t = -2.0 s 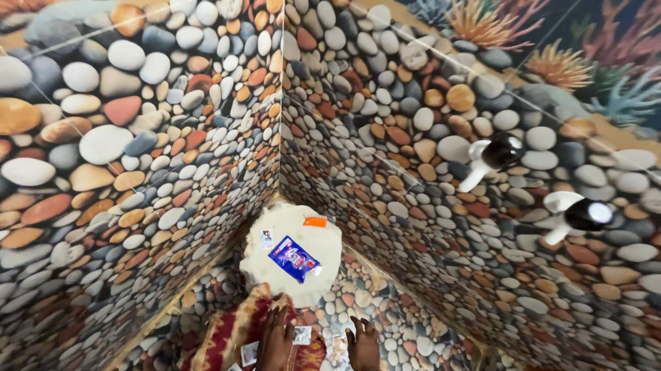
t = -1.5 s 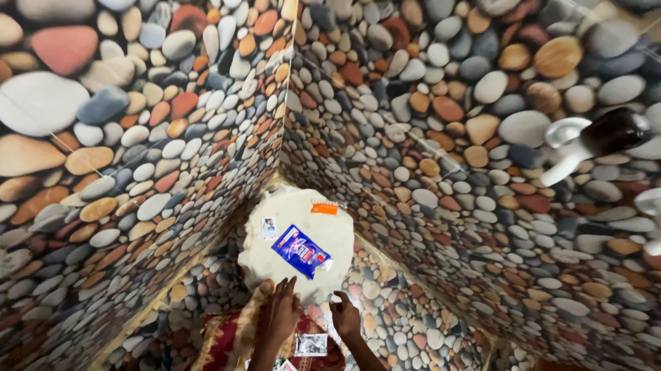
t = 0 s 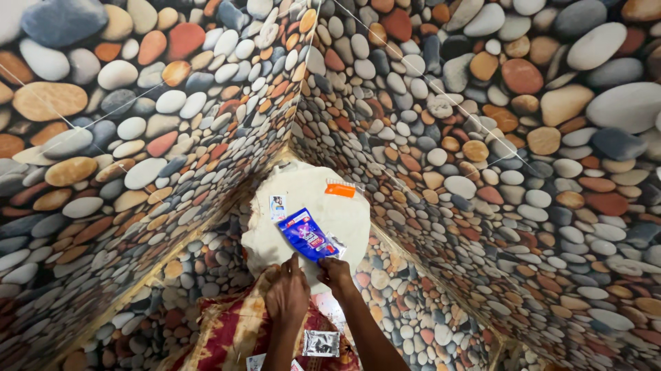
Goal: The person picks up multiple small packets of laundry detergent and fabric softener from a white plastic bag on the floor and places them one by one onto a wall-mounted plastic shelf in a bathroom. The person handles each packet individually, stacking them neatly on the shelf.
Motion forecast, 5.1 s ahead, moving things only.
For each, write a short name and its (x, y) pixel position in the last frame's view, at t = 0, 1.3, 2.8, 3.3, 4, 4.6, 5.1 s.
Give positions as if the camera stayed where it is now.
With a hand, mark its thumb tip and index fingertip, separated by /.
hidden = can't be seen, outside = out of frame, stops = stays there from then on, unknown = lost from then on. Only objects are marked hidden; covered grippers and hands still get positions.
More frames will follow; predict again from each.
blue Surf Excel detergent pouch: (309, 237) (284, 261) hidden hidden hidden hidden hidden
left hand: (299, 279)/(291, 255) (281, 267)/(270, 252) (558, 320)/(532, 266) outside unknown
right hand: (321, 258)/(320, 261) (314, 270)/(313, 270) (632, 320)/(593, 312) outside unknown

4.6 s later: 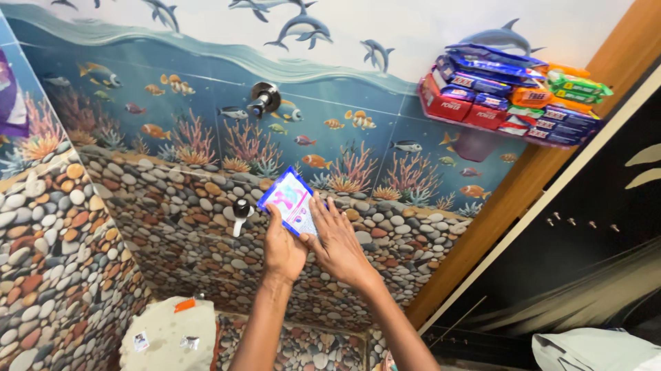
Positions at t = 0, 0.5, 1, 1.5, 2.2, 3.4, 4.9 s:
blue Surf Excel detergent pouch: (291, 203) (405, 155) (521, 146) (583, 123) (623, 69) (577, 76) (599, 78)
left hand: (268, 207)/(296, 193) (405, 150)/(394, 121) (504, 175)/(488, 136) (552, 138)/(529, 102) (588, 51)/(583, 35) (542, 60)/(541, 50) (565, 63)/(567, 68)
right hand: (302, 233)/(314, 198) (405, 199)/(409, 166) (540, 153)/(529, 138) (633, 120)/(616, 113) outside (632, 88)/(620, 86) (629, 91)/(637, 76)

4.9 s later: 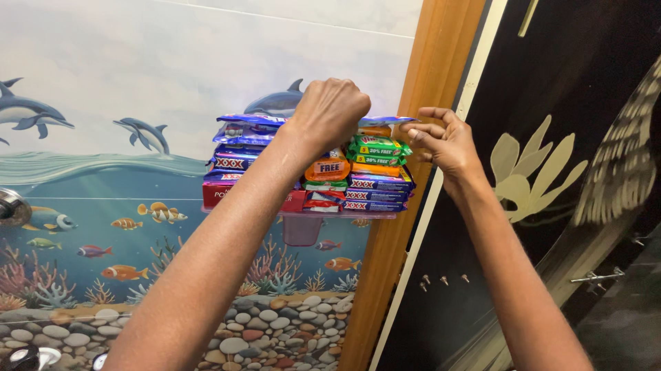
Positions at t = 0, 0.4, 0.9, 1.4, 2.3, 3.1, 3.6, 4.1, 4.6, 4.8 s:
blue Surf Excel detergent pouch: (376, 122) (374, 125) (371, 127) (371, 128) (355, 126) (355, 128) (355, 128) (358, 124) stops
left hand: (341, 111)/(345, 116) (344, 119)/(344, 123) (339, 131)/(347, 124) (336, 129)/(341, 129) (300, 110)/(291, 112) (281, 127)/(271, 126) (313, 143)/(310, 141) (349, 152)/(334, 145) (345, 139)/(337, 130) (342, 142)/(332, 136)
right hand: (411, 130)/(420, 113) (406, 135)/(413, 126) (418, 144)/(416, 130) (413, 142)/(408, 129) (403, 131)/(404, 114) (411, 128)/(412, 108) (409, 130)/(409, 113) (391, 131)/(391, 118) (389, 132)/(381, 113) (389, 126)/(380, 116)

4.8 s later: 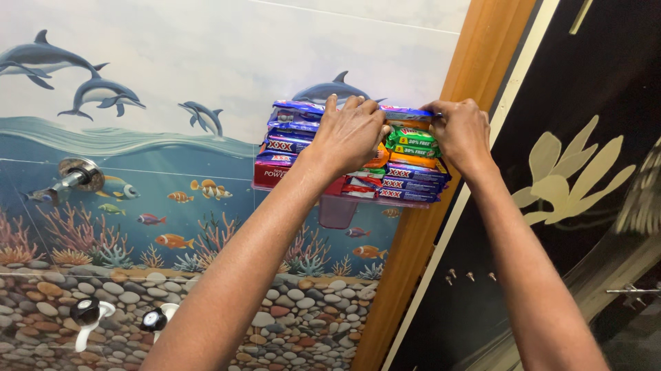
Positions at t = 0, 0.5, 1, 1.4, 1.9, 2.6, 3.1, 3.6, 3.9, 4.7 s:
blue Surf Excel detergent pouch: (401, 112) (404, 114) (386, 119) stops
left hand: (386, 130)/(376, 125) (390, 135)/(381, 132) (337, 125)/(335, 106) (230, 159)/(230, 136) (132, 231)/(128, 213) (153, 342)/(142, 325) outside outside outside outside
right hand: (433, 119)/(424, 108) (444, 132)/(418, 107) (413, 116)/(390, 97) (294, 128)/(276, 108) (183, 221)/(161, 205) (159, 335)/(145, 322) outside outside outside outside

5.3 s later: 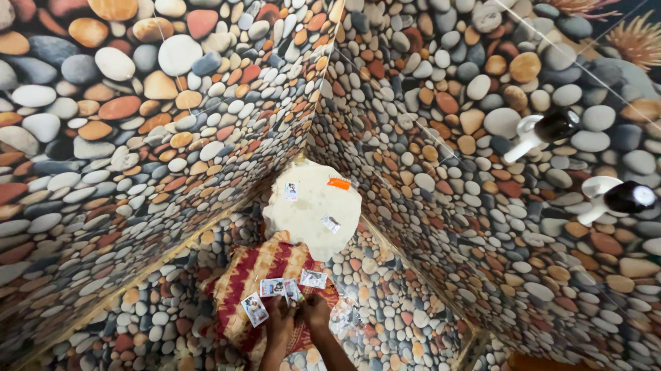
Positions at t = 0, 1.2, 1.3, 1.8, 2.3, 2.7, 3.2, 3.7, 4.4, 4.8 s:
green Vim soap bar packet: (293, 303) (355, 284) (385, 283) outside hidden hidden hidden hidden hidden hidden
left hand: (297, 298)/(282, 288) (334, 257)/(328, 259) (353, 254)/(346, 260) (529, 284)/(526, 287) outside unknown
right hand: (300, 296)/(302, 296) (347, 268)/(343, 273) (373, 267)/(365, 276) (574, 330)/(575, 328) outside unknown

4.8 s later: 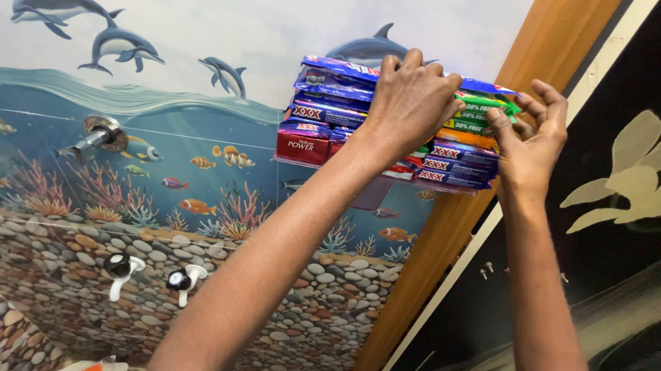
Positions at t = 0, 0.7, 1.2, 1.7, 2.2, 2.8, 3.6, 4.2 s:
left hand: (461, 103)/(448, 90) (457, 100)/(454, 90) (447, 99)/(452, 81) (447, 97)/(452, 90) (437, 105)/(441, 73) (317, 148)/(316, 118) (176, 211)/(178, 172) (128, 289)/(130, 253)
right hand: (488, 110)/(531, 83) (493, 111)/(517, 101) (500, 115)/(514, 100) (498, 115)/(509, 103) (507, 121)/(522, 100) (341, 170)/(341, 149) (224, 210)/(210, 184) (162, 279)/(145, 254)

